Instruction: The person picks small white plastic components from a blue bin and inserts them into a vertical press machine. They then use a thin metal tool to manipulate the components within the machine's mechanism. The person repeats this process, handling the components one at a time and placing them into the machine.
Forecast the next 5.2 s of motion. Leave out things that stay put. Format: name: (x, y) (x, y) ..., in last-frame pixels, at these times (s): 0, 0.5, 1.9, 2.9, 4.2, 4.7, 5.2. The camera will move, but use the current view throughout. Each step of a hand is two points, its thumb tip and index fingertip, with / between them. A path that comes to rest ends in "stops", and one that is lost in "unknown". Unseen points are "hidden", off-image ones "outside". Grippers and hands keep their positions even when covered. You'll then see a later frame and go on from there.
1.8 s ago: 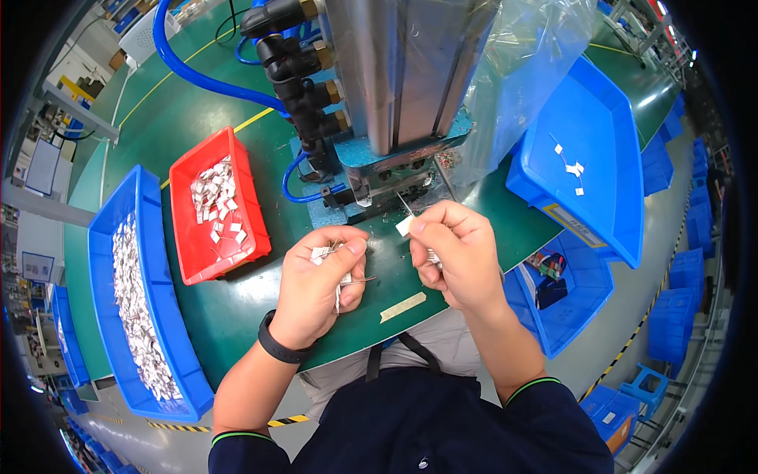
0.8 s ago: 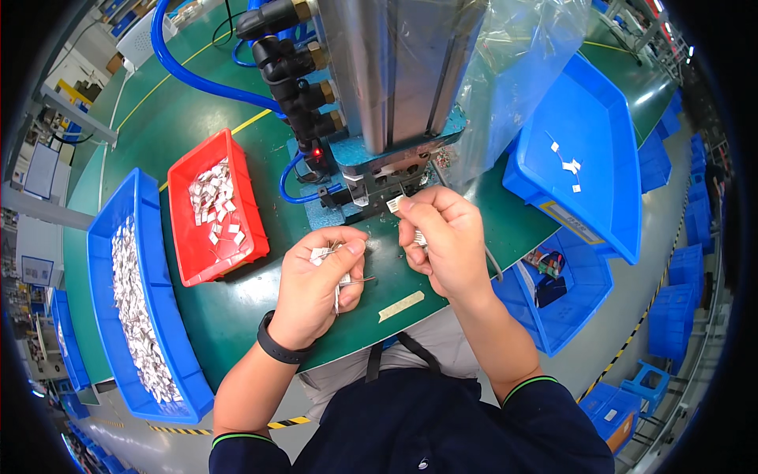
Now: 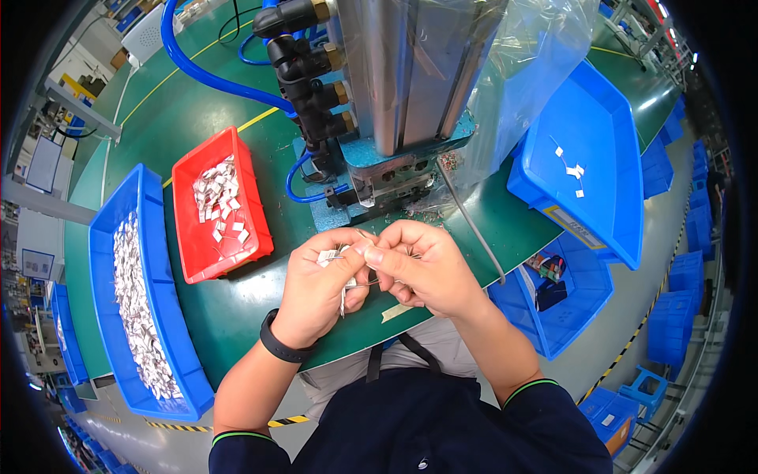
bunch of white wire-lead components: (336, 265) (333, 264) (337, 264) (337, 264) (344, 265) (356, 271) (355, 275)
small bunch of trimmed white components: (413, 254) (402, 267) (428, 242) (422, 240) (421, 264) (415, 265) (444, 243)
white component with wire lead: hidden (360, 280) (396, 206) (389, 204) (376, 259) hidden hidden
left hand: (360, 243)/(372, 242) (345, 233)/(359, 234) (363, 247)/(366, 249) (364, 248)/(367, 249) (373, 257)/(379, 230) (390, 272)/(390, 240) (382, 262)/(387, 260)
right hand: (378, 253)/(383, 261) (370, 276)/(378, 280) (411, 203)/(407, 216) (404, 200)/(402, 211) (388, 255)/(391, 257) (377, 269)/(378, 265) (403, 247)/(407, 251)

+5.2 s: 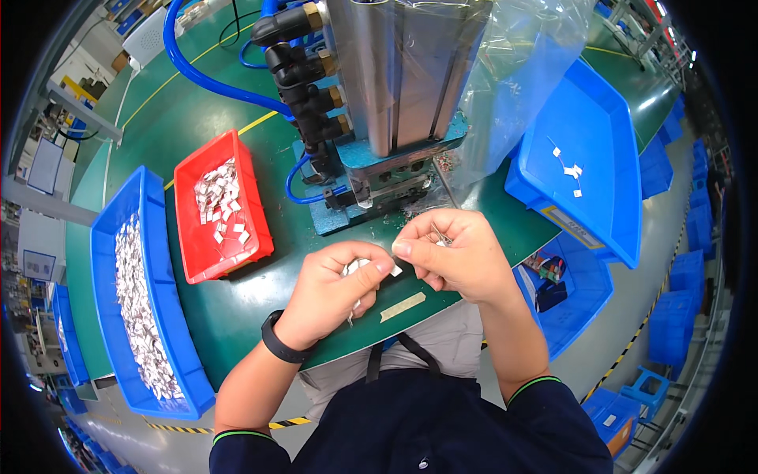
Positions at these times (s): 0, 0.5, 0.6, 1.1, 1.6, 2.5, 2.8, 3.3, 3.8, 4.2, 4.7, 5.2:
small bunch of trimmed white components: (442, 243) (428, 253) (429, 256) (442, 251) (434, 232) (438, 237) (427, 251) (415, 274) (414, 259) (422, 265) (437, 237) (434, 233)
white component with wire lead: (394, 269) (383, 258) (386, 262) (404, 240) (401, 206) (393, 240) (385, 259) hidden hidden hidden hidden hidden
white component with wire lead: hidden hidden hidden hidden hidden hidden hidden hidden hidden (381, 257) (405, 213) (404, 203)
left hand: (380, 262)/(385, 260) (371, 253)/(374, 257) (370, 253)/(373, 257) (363, 247)/(371, 259) (366, 247)/(373, 261) (369, 249)/(377, 251) (367, 250)/(375, 251) (343, 228)/(377, 229) (377, 253)/(383, 238) (366, 250)/(371, 253) (361, 243)/(369, 248) (361, 244)/(369, 249)
right hand: (401, 247)/(405, 252) (392, 252)/(394, 257) (392, 256)/(396, 260) (411, 232)/(419, 244) (411, 197)/(423, 220) (400, 230)/(408, 242) (389, 252)/(398, 257) (390, 251)/(391, 252) (377, 268)/(378, 261) (387, 258)/(391, 263) (415, 204)/(424, 223) (415, 194)/(423, 217)

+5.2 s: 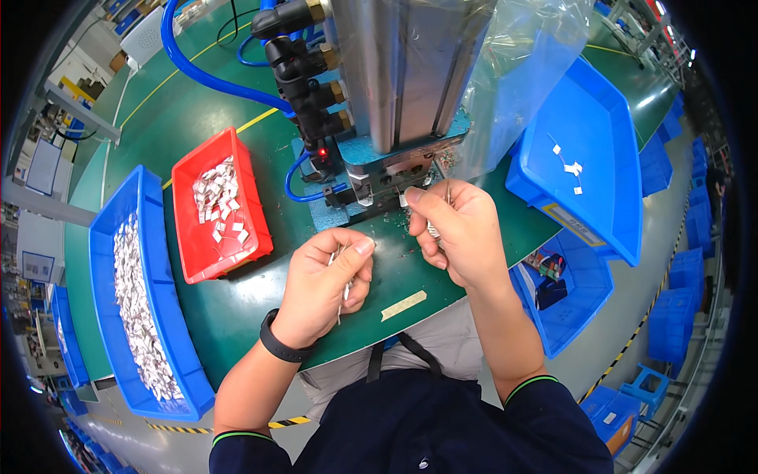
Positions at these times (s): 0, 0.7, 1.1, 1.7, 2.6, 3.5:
small bunch of trimmed white components: (435, 231) (431, 251) (415, 269) (414, 272) (421, 244) (418, 254)
white component with wire lead: (404, 200) (399, 239) hidden hidden hidden hidden
white component with wire lead: hidden hidden (372, 250) (378, 241) (395, 205) (395, 236)
left hand: (361, 242)/(369, 247) (352, 248)/(373, 235) (357, 244)/(370, 226) (359, 243)/(367, 239) stops
right hand: (415, 191)/(424, 215) (405, 229)/(413, 232) (390, 242)/(388, 243) (384, 247)/(383, 250) (407, 204)/(405, 218) (404, 219)/(400, 223)

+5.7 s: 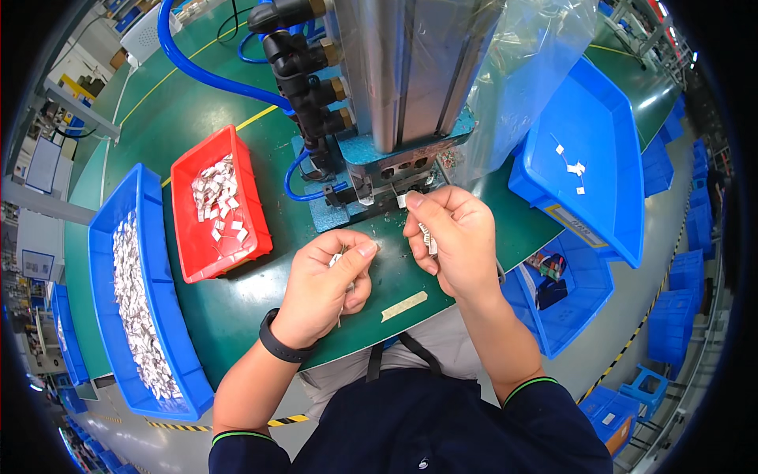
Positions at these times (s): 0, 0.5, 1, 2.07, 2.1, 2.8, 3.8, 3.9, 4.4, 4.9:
bunch of white wire-lead components: hidden (341, 269) (343, 269) (358, 289) (358, 289) (344, 280) (331, 270) (330, 270) (336, 273) (341, 275)
small bunch of trimmed white components: (430, 242) (428, 254) (413, 281) (571, 157) stops
white component with wire lead: (403, 200) (402, 214) (384, 249) hidden hidden hidden hidden hidden hidden hidden
white component with wire lead: hidden hidden hidden hidden hidden (379, 251) (435, 283) (451, 281) (500, 286) (494, 289)
right hand: (416, 196)/(421, 211) (415, 212)/(415, 222) (400, 247)/(397, 253) (371, 263)/(371, 255) (373, 260)/(372, 254) (388, 254)/(388, 255) (443, 292)/(446, 287) (455, 287)/(457, 283) (502, 290)/(503, 289) (498, 294)/(499, 293)

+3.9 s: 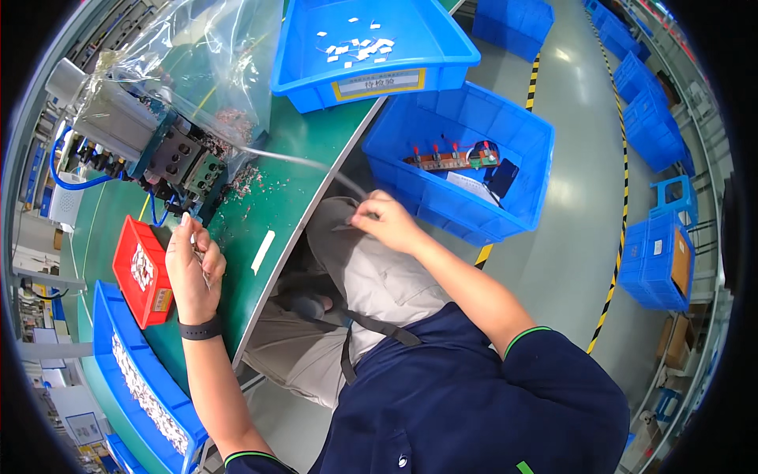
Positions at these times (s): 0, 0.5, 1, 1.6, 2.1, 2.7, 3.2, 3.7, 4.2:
bunch of white wire-lead components: (199, 258) (204, 258) (210, 258) (214, 255) (217, 253) (215, 255) (220, 262) (215, 251) (199, 254)
white component with wire lead: (349, 222) (392, 194) (393, 201) (397, 204) (398, 201) (396, 190) (302, 221) (241, 223) (234, 228)
right hand: (356, 224)/(358, 220) (395, 195)/(399, 194) (398, 202)/(401, 201) (402, 205)/(405, 208) (404, 202)/(405, 204) (400, 192)/(403, 193) (307, 219)/(312, 220) (242, 218)/(249, 213) (233, 221)/(243, 228)

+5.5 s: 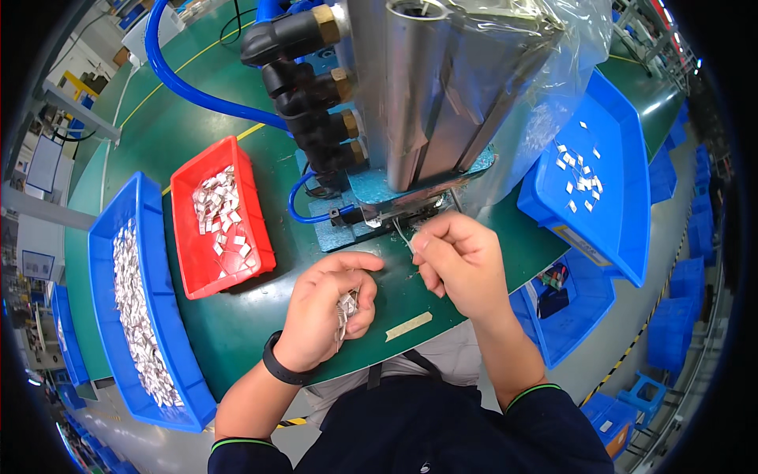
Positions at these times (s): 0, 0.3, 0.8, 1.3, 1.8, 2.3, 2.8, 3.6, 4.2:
white component with wire lead: (416, 250) (415, 260) (429, 280) hidden hidden hidden hidden hidden hidden
white component with wire lead: hidden hidden hidden (378, 273) (389, 270) (401, 276) (420, 224) (393, 277) hidden
left hand: (356, 272)/(377, 265) (361, 272)/(381, 256) (359, 266)/(375, 253) (359, 263)/(370, 247) (375, 273)/(384, 269) (365, 266)/(380, 281) (363, 264)/(379, 280) (372, 273)/(383, 268) (353, 255)/(380, 249)
right hand: (419, 237)/(421, 248) (420, 252)/(419, 260) (427, 253)/(419, 263) (385, 276)/(388, 278) (395, 277)/(398, 273) (413, 263)/(416, 269) (434, 216)/(435, 229) (405, 270)/(408, 273) (376, 288)/(370, 281)

